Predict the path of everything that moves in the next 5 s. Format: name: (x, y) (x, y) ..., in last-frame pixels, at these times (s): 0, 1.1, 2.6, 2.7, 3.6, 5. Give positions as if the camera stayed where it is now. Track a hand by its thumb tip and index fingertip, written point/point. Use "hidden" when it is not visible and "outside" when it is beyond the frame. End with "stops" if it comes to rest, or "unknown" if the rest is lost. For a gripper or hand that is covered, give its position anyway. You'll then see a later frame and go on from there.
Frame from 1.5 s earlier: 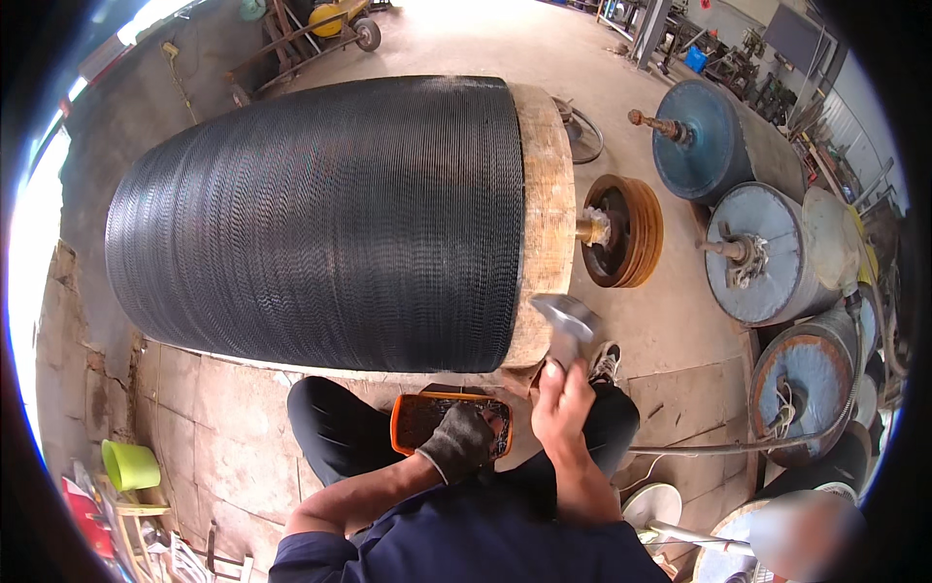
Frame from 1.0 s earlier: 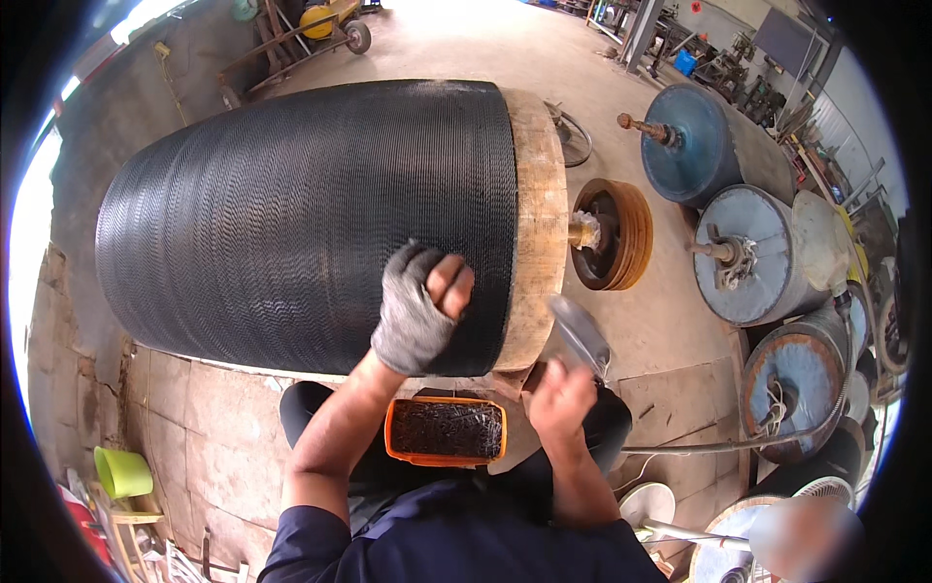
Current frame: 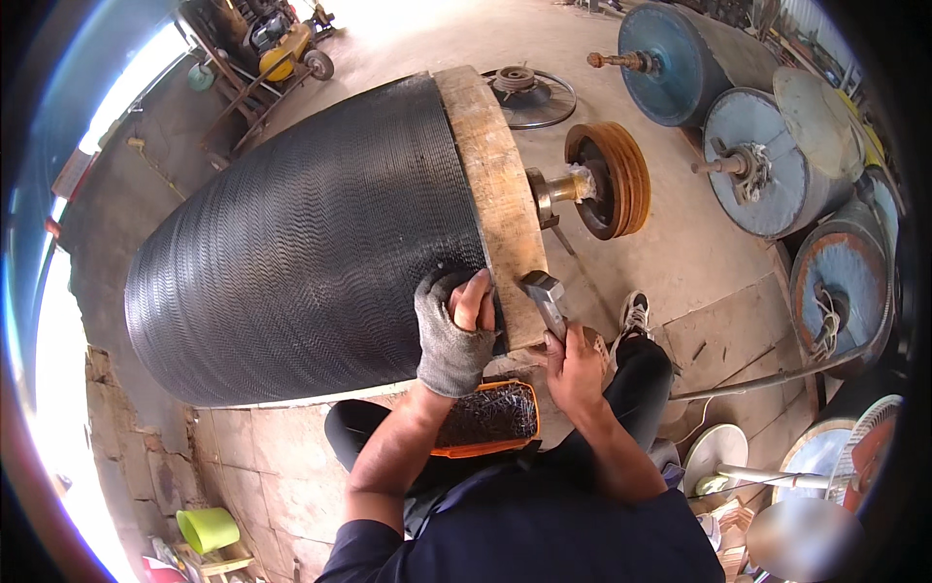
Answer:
steel hammer with wooden handle: (549, 309) (590, 307) (549, 285) (560, 296) (549, 268) (544, 278)
large wooden roller covered in black toothed blades: (342, 245) (342, 245) (320, 257) (324, 261) (330, 250) (336, 250)
left hand: (478, 295)/(484, 268) (507, 357)/(499, 322) (433, 281)/(440, 247) (427, 272)/(433, 238) (413, 253)/(415, 224) (500, 282)/(475, 231)
right hand: (549, 338)/(562, 331) (557, 317)/(568, 315) (548, 309)/(558, 313) (556, 317)/(562, 323) (547, 313)/(558, 305) (552, 321)/(562, 311)

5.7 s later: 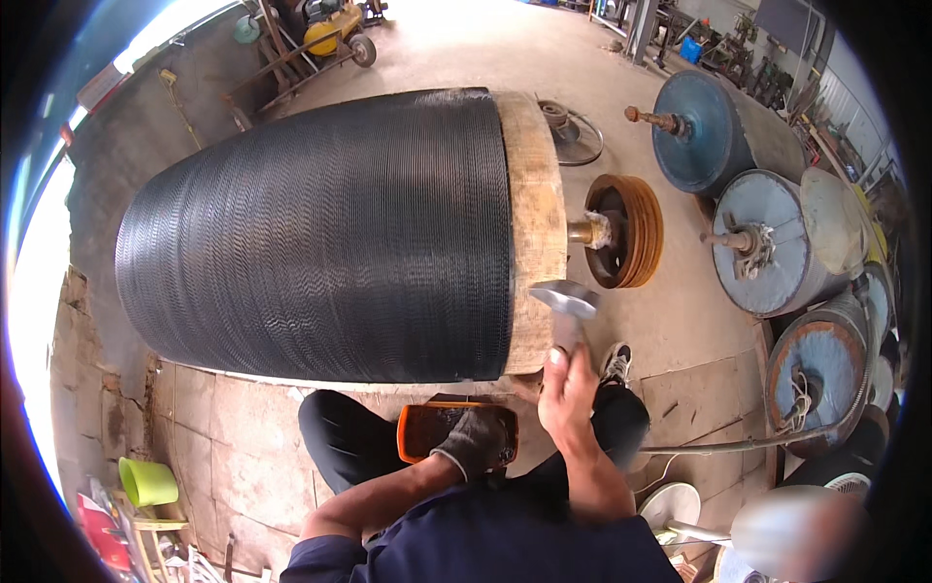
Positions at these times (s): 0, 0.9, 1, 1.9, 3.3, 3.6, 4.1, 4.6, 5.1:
steel hammer with wooden handle: (565, 319) (549, 308) (573, 339) (555, 311) (552, 322) (545, 310) (576, 334) (571, 315) (638, 389)
left hand: (500, 447)/(498, 430) (452, 288)/(475, 262) (444, 269)/(468, 241) (445, 255)/(460, 226) (511, 295)/(503, 247) (511, 293)/(501, 244) (509, 443)/(503, 424) (505, 442)/(501, 433) (513, 447)/(511, 426)
right hand: (556, 350)/(561, 354) (555, 349)/(563, 353) (561, 363)/(565, 360) (550, 350)/(559, 339) (546, 354)/(560, 346) (547, 349)/(561, 346) (555, 347)/(568, 340) (563, 357)/(566, 351) (583, 365)/(583, 357)

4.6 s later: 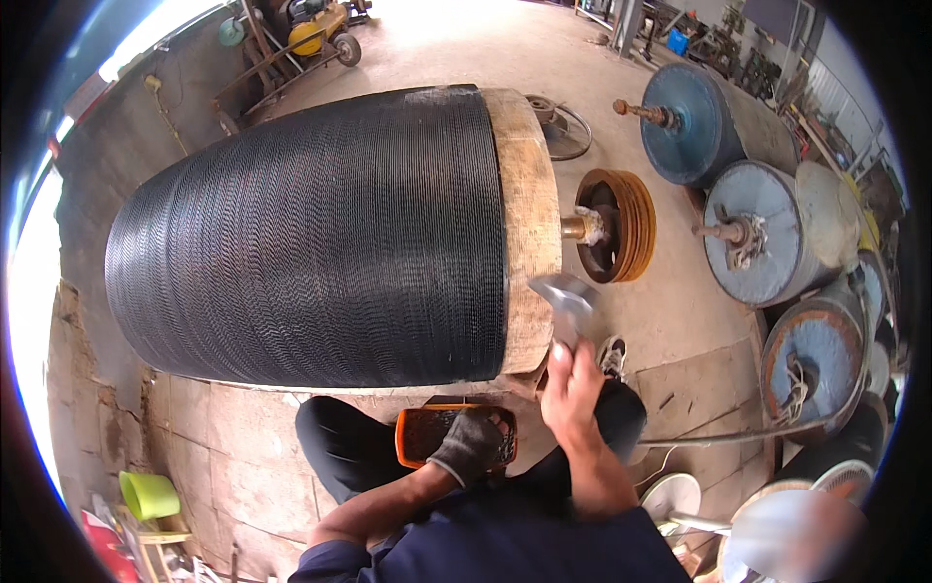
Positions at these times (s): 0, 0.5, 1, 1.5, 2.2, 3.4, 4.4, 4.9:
steel hammer with wooden handle: (566, 313) (637, 387) (551, 305) (601, 349) (541, 343) (581, 351) (642, 403) (543, 318)
left hand: (503, 441)/(498, 433) (512, 446)/(508, 426) (439, 305)/(457, 271) (425, 273)/(441, 244) (475, 308)/(488, 277) (502, 359)/(492, 313) (497, 434)/(489, 429) (459, 331)/(470, 312)
right hand: (559, 356)/(562, 350) (580, 365)/(580, 355) (550, 344)/(558, 345) (560, 349)/(567, 345) (536, 372)/(553, 362) (558, 362)/(567, 355) (581, 387)/(573, 371) (548, 355)/(556, 360)

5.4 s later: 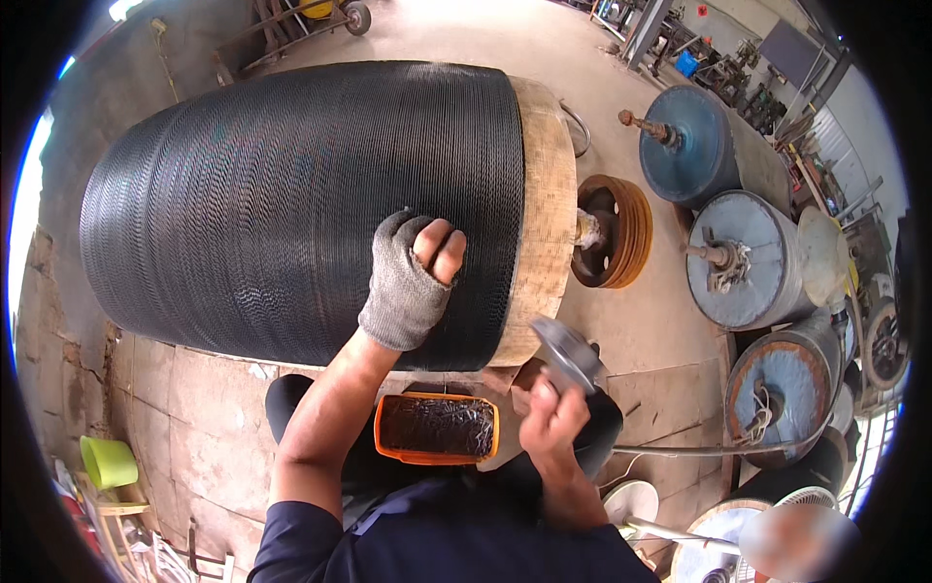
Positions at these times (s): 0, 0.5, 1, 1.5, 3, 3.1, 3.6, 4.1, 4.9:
steel hammer with wooden handle: (564, 364) (543, 317) (544, 336) (534, 347) (608, 398) (537, 313) (584, 353) (575, 350) (535, 337)
left hand: (440, 263)/(464, 231) (441, 250)/(460, 222) (428, 230)/(452, 199) (489, 316)/(509, 276) (476, 434)/(469, 428) (476, 435)/(471, 425) (489, 423)/(484, 414) (436, 264)/(463, 232) (449, 266)/(474, 246)
right hand: (544, 381)/(548, 376) (540, 355)/(548, 357) (530, 363)/(541, 359) (528, 376)/(540, 371) (565, 381)/(562, 374) (535, 354)/(543, 359) (556, 381)/(554, 376) (549, 370)/(551, 368) (526, 365)/(544, 354)

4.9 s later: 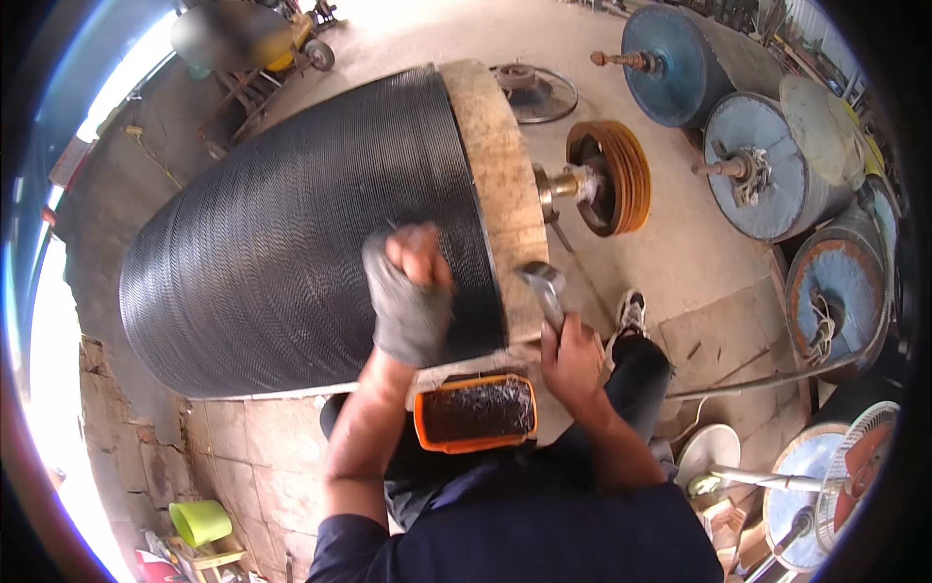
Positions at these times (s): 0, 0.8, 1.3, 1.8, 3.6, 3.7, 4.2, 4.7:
steel hammer with wooden handle: (548, 297) (535, 288) (536, 282) (634, 349) (675, 545) (662, 539) (663, 528) (595, 335)
large wooden roller covered in black toothed blades: (338, 239) (338, 239) (338, 239) (338, 239) (333, 247) (331, 249) (339, 252) (357, 268)
left hand: (425, 252)/(433, 226) (496, 281)/(475, 225) (512, 388)/(513, 360) (518, 414)/(510, 402) (411, 248)/(420, 215) (407, 244)/(411, 216) (397, 231)/(403, 201) (494, 311)/(500, 283)
right hand: (545, 328)/(561, 313) (540, 326)/(553, 315) (548, 324)/(559, 304) (584, 352)/(578, 339) outside outside outside/(656, 568) (586, 364)/(583, 369)

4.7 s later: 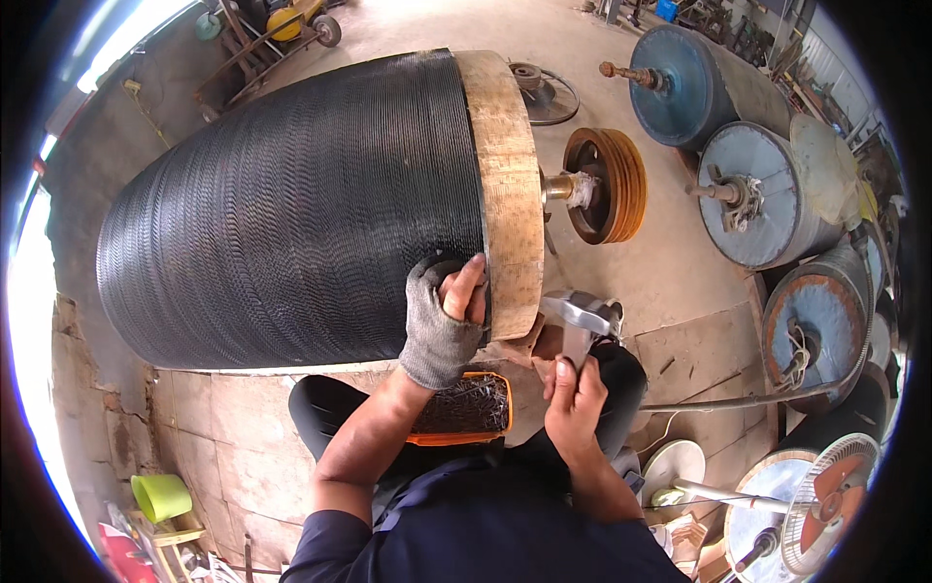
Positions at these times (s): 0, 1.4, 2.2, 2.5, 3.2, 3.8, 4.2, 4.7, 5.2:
steel hammer with wooden handle: (577, 331) (562, 287) (533, 278) (535, 282) (542, 287) (569, 334) (535, 314) (535, 309) (574, 323)
large wooden roller covered in black toothed blades: (328, 213) (328, 213) (328, 213) (328, 213) (328, 213) (339, 226) (353, 223) stops
left hand: (469, 290)/(481, 256) (495, 297)/(474, 242) (501, 421)/(489, 405) (499, 410)/(490, 404) (468, 341)/(476, 312) (411, 242)/(425, 210) (478, 296)/(491, 265) (487, 285)/(487, 236) (495, 340)/(485, 299)
right hand: (565, 361)/(560, 366) (550, 318)/(558, 311) (534, 315)/(541, 317) (538, 319)/(547, 324) (536, 320)/(546, 324) (536, 329)/(549, 318) (535, 344)/(547, 330) (531, 338)/(543, 323) (548, 337)/(558, 325)

